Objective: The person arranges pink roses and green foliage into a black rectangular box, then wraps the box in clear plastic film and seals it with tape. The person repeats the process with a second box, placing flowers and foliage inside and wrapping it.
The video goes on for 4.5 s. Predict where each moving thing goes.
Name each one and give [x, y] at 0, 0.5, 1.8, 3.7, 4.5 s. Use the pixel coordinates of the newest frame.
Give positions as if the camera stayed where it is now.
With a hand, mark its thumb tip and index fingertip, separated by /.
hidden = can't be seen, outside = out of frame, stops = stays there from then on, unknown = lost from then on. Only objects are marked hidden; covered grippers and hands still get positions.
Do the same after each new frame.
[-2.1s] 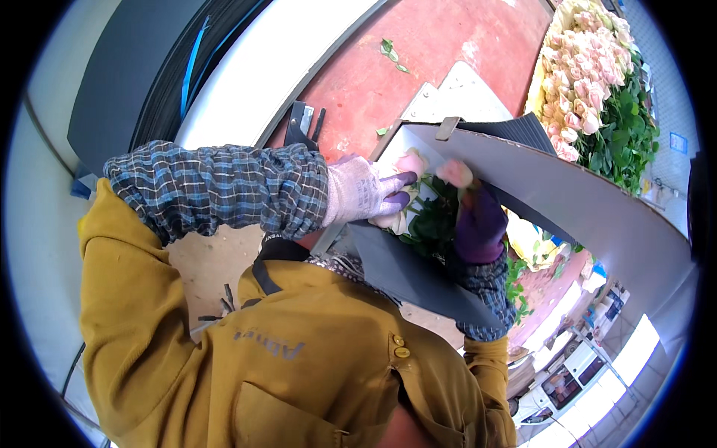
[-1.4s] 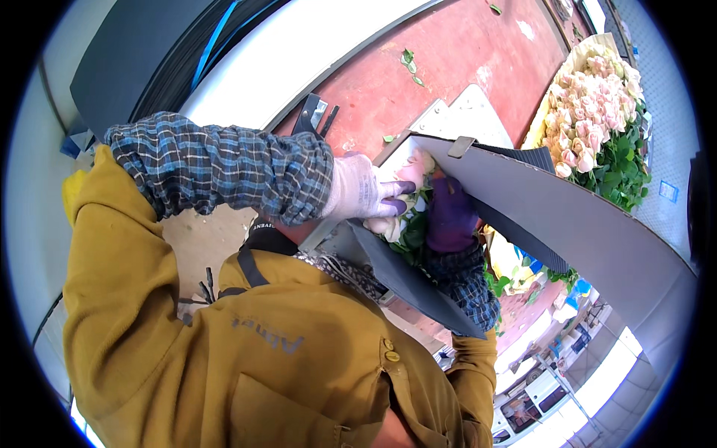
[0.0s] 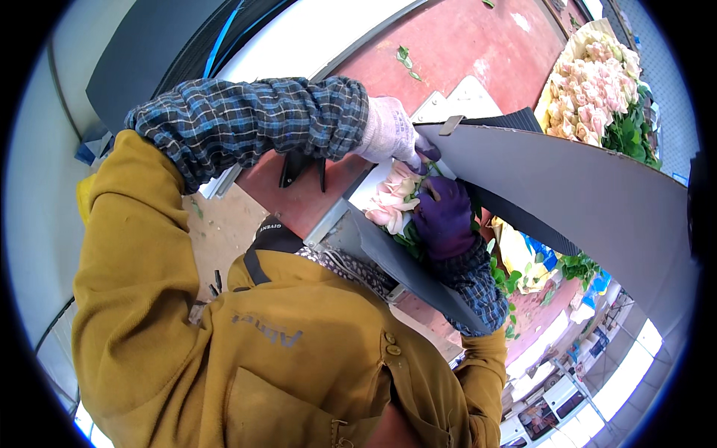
long white cardboard strip: [566, 185] [566, 185] [575, 186] [578, 194] [452, 338]
left hand: [389, 157]/[416, 168] [403, 184]/[413, 170] [402, 179]/[417, 166] [414, 193]/[443, 192] [430, 223]/[435, 211]
right hand: [422, 211]/[427, 198] [476, 235]/[484, 226] [594, 274]/[605, 265] [624, 310]/[634, 303] [420, 253]/[416, 248]

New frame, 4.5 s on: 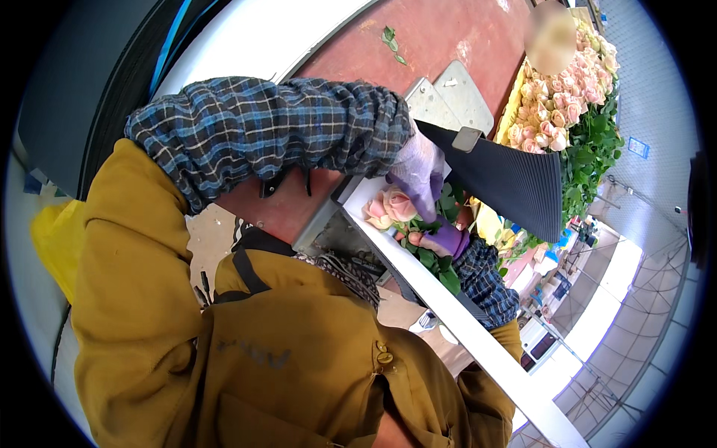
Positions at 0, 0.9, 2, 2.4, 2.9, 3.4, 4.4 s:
long white cardboard strip: [459, 323] [457, 316] [469, 337] stops
small bunch of pink roses: hidden hidden [593, 142] [635, 191] [537, 162] [601, 133] [583, 204]
left hand: [426, 217]/[423, 200] [389, 198]/[396, 196] [376, 229]/[375, 213] stops
right hand: [408, 239]/[400, 232] [395, 238]/[400, 233] [601, 178]/[607, 174] [617, 204]/[609, 212] [545, 181]/[548, 174] [585, 159]/[591, 151] [583, 235]/[581, 227]

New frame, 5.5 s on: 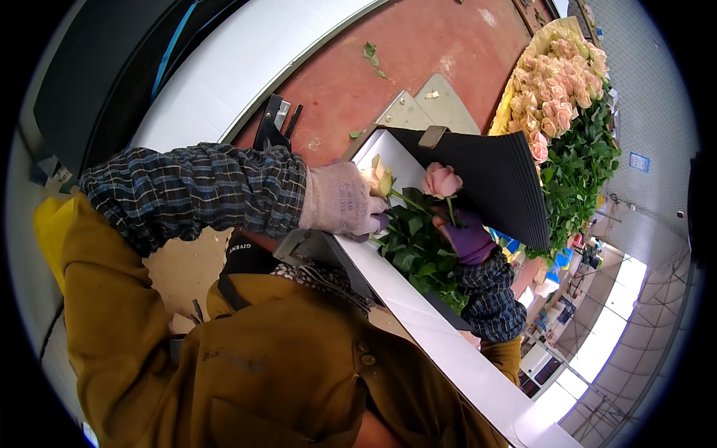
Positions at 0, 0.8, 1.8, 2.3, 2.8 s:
small bunch of pink roses: [414, 188] [402, 194] [390, 185] [379, 199] [382, 191]
left hand: [359, 230]/[372, 220] [362, 226]/[374, 216] [362, 224]/[369, 216] [340, 133]/[364, 132] [332, 213]/[359, 225]
right hand: [437, 222]/[434, 208] [429, 216]/[437, 201] [408, 194]/[399, 180] [404, 197]/[392, 172] [394, 209]/[400, 189]

